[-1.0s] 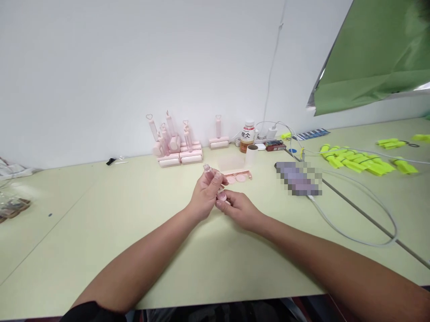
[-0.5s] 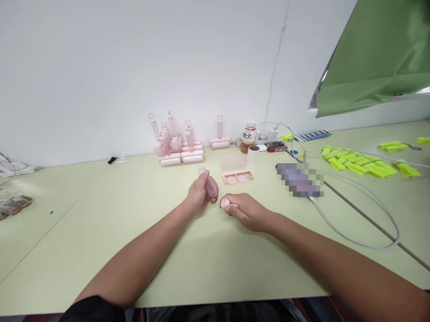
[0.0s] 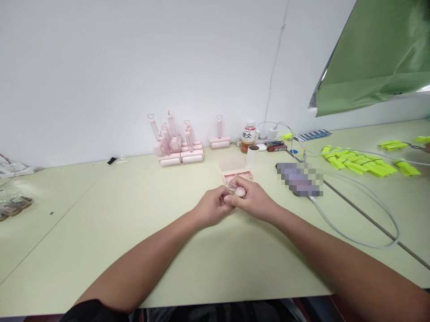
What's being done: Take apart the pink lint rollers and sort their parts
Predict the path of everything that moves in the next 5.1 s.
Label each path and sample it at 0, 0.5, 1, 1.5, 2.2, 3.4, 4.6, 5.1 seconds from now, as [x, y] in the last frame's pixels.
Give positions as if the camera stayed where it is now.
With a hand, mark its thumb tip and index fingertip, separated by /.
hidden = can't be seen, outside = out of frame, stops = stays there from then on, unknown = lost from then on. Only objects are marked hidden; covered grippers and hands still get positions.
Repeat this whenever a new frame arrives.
clear handle tube: [230, 188] [262, 158] [256, 156] [258, 159] hidden [250, 158] stops
left hand: [238, 202]/[230, 202] [234, 204]/[233, 206] [234, 206]/[234, 208] [234, 206]/[234, 208] [233, 206]/[234, 208] [234, 206]/[233, 208] [235, 208]/[236, 209] [238, 210]/[238, 210]
right hand: [226, 197]/[230, 194] [258, 163]/[264, 164] [252, 158]/[257, 159] [261, 157]/[263, 161] unknown

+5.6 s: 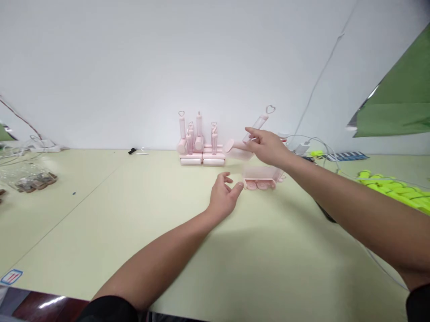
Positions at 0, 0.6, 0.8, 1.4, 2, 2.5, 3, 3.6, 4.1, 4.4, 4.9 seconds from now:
pink lint roller frame: [242, 146] [284, 171] [285, 175] [271, 184] [247, 198] [254, 222] [255, 228] [258, 229] [258, 219] [251, 239] [251, 239]
translucent roller cover: [239, 155] [235, 170] [229, 173] [232, 172] stops
white adhesive roll: [239, 153] [273, 176] [273, 180] [261, 191] [238, 204] [251, 227] [250, 232] [251, 231] [244, 227] [235, 207] [241, 220]
round pink end cap: hidden hidden hidden hidden hidden hidden hidden [253, 234] [247, 230] [240, 203] [255, 220]
clear handle tube: [259, 124] [307, 173] [306, 178] [293, 186] [263, 198] hidden hidden hidden hidden [286, 227] hidden
pink heart handle cap: [269, 111] [350, 172] [346, 173] [322, 182] hidden hidden [297, 221] [301, 222] [311, 230] [317, 236] [317, 236]
left hand: [241, 184]/[231, 175] [234, 181]/[227, 169] [222, 178]/[222, 165] [227, 175]/[226, 163] [240, 214]/[241, 191] [253, 231]/[259, 221] [240, 231]/[256, 226] [243, 231]/[259, 225] [246, 233]/[257, 224] [240, 217]/[241, 200] [243, 228]/[249, 210]
right hand: [247, 143]/[245, 129] [300, 182]/[308, 161] [300, 182]/[305, 165] [285, 192]/[288, 173] [269, 214]/[264, 196] [265, 233]/[261, 236] [264, 236]/[265, 244] [269, 237]/[268, 245] [273, 235]/[272, 242] [255, 237]/[255, 246] [258, 224]/[252, 208]

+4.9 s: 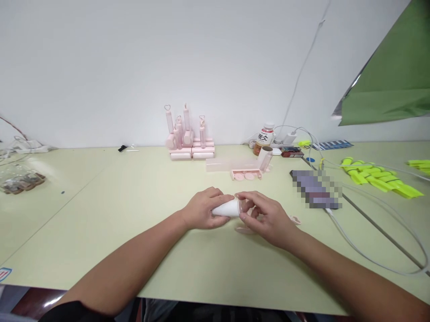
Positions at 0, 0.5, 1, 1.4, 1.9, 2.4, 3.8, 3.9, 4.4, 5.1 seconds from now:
pink lint roller frame: [245, 227] [245, 227] [245, 227] [245, 227] [245, 227] [245, 227] [245, 227] [245, 227] [245, 227] [247, 214]
white adhesive roll: [226, 209] [230, 217] [223, 198] [213, 187] [209, 185] [212, 186] [202, 155] stops
round pink end cap: [240, 208] [243, 217] [249, 201] [234, 215] [227, 208] [228, 210] [230, 207] [228, 207] [226, 194] [223, 182]
left hand: [229, 217]/[235, 200] [227, 224]/[237, 210] [228, 207]/[226, 193] [218, 182]/[212, 179] [213, 178]/[210, 176] [218, 182]/[212, 179] [228, 217]/[233, 209] [225, 213]/[233, 208] [217, 187]/[212, 190] [224, 185]/[218, 188]
right hand: [242, 213]/[237, 198] [246, 224]/[238, 217] [252, 196]/[245, 189] [231, 205]/[226, 203] [222, 198]/[216, 195] [225, 201]/[219, 198] [230, 188]/[224, 192] [230, 188]/[222, 193] [223, 202]/[219, 195] [256, 217]/[258, 213]

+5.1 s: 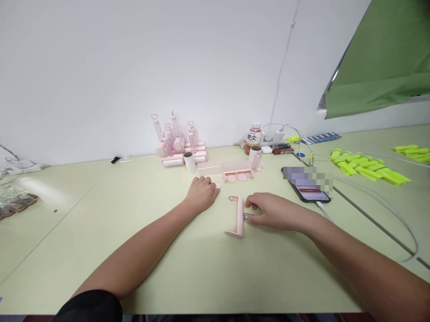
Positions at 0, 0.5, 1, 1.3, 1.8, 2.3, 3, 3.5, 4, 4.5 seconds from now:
pink lint roller frame: [239, 216] [230, 207] [228, 216] [226, 214] [226, 220] [222, 230] [211, 174] [216, 177] stops
clear handle tube: [251, 217] [243, 210] [243, 214] [240, 214] [239, 222] [241, 230] [205, 208] [203, 206] [202, 203] [202, 199]
left hand: [218, 188]/[213, 191] [236, 202]/[232, 207] [235, 211]/[239, 207] [233, 211]/[233, 208] [231, 221]/[241, 207] [227, 239]/[234, 228] [203, 176]/[205, 176] [209, 178]/[208, 182] [207, 183]/[210, 182] [205, 182]/[210, 182]
right hand: [250, 218]/[252, 214] [238, 214]/[236, 209] [236, 223]/[242, 223] [235, 225]/[245, 226] [235, 232]/[251, 230] [241, 247]/[245, 245] [210, 212]/[209, 205] [205, 211]/[205, 204] unknown

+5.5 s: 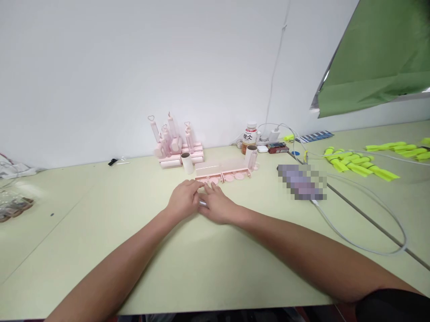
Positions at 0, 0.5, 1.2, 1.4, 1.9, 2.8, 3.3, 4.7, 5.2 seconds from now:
clear handle tube: [202, 203] [206, 199] [206, 197] [202, 195] [191, 192] [185, 169] [190, 165] stops
pink heart handle cap: hidden hidden hidden hidden [208, 203] [205, 206] [202, 204] [182, 178] [184, 173]
left hand: [194, 193]/[204, 187] [205, 191]/[208, 185] [206, 191]/[208, 190] [201, 189]/[200, 194] [209, 194]/[205, 205] [190, 178]/[185, 179] [194, 174]/[188, 179] [186, 178]/[183, 183] [188, 176]/[186, 174]
right hand: [197, 208]/[197, 199] [200, 204]/[197, 191] [201, 201]/[197, 192] [199, 201]/[201, 200] [205, 205]/[207, 204] [203, 214]/[200, 206] [194, 212]/[202, 204] [201, 201]/[197, 194] [196, 206]/[198, 190]

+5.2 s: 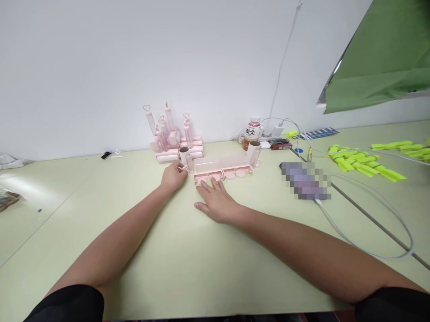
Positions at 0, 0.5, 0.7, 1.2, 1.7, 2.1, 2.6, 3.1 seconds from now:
pink lint roller with heart handle: [155, 142] [155, 142] [155, 142] [157, 141] [155, 141] [131, 126] [202, 178] [184, 180]
translucent roller cover: hidden hidden hidden hidden [156, 146] [133, 132] [211, 185] [232, 177]
left hand: [186, 172]/[184, 169] [185, 171]/[183, 165] [177, 161]/[176, 158] [155, 107]/[156, 102] [146, 112]/[145, 107] [112, 74]/[103, 69] [156, 143]/[133, 128] [182, 177]/[180, 178]
right hand: [195, 203]/[196, 187] [194, 201]/[195, 185] [194, 200]/[195, 185] [192, 202]/[192, 185] [193, 202]/[190, 191] [195, 200]/[190, 191] [207, 193]/[199, 189] [238, 188]/[234, 175]

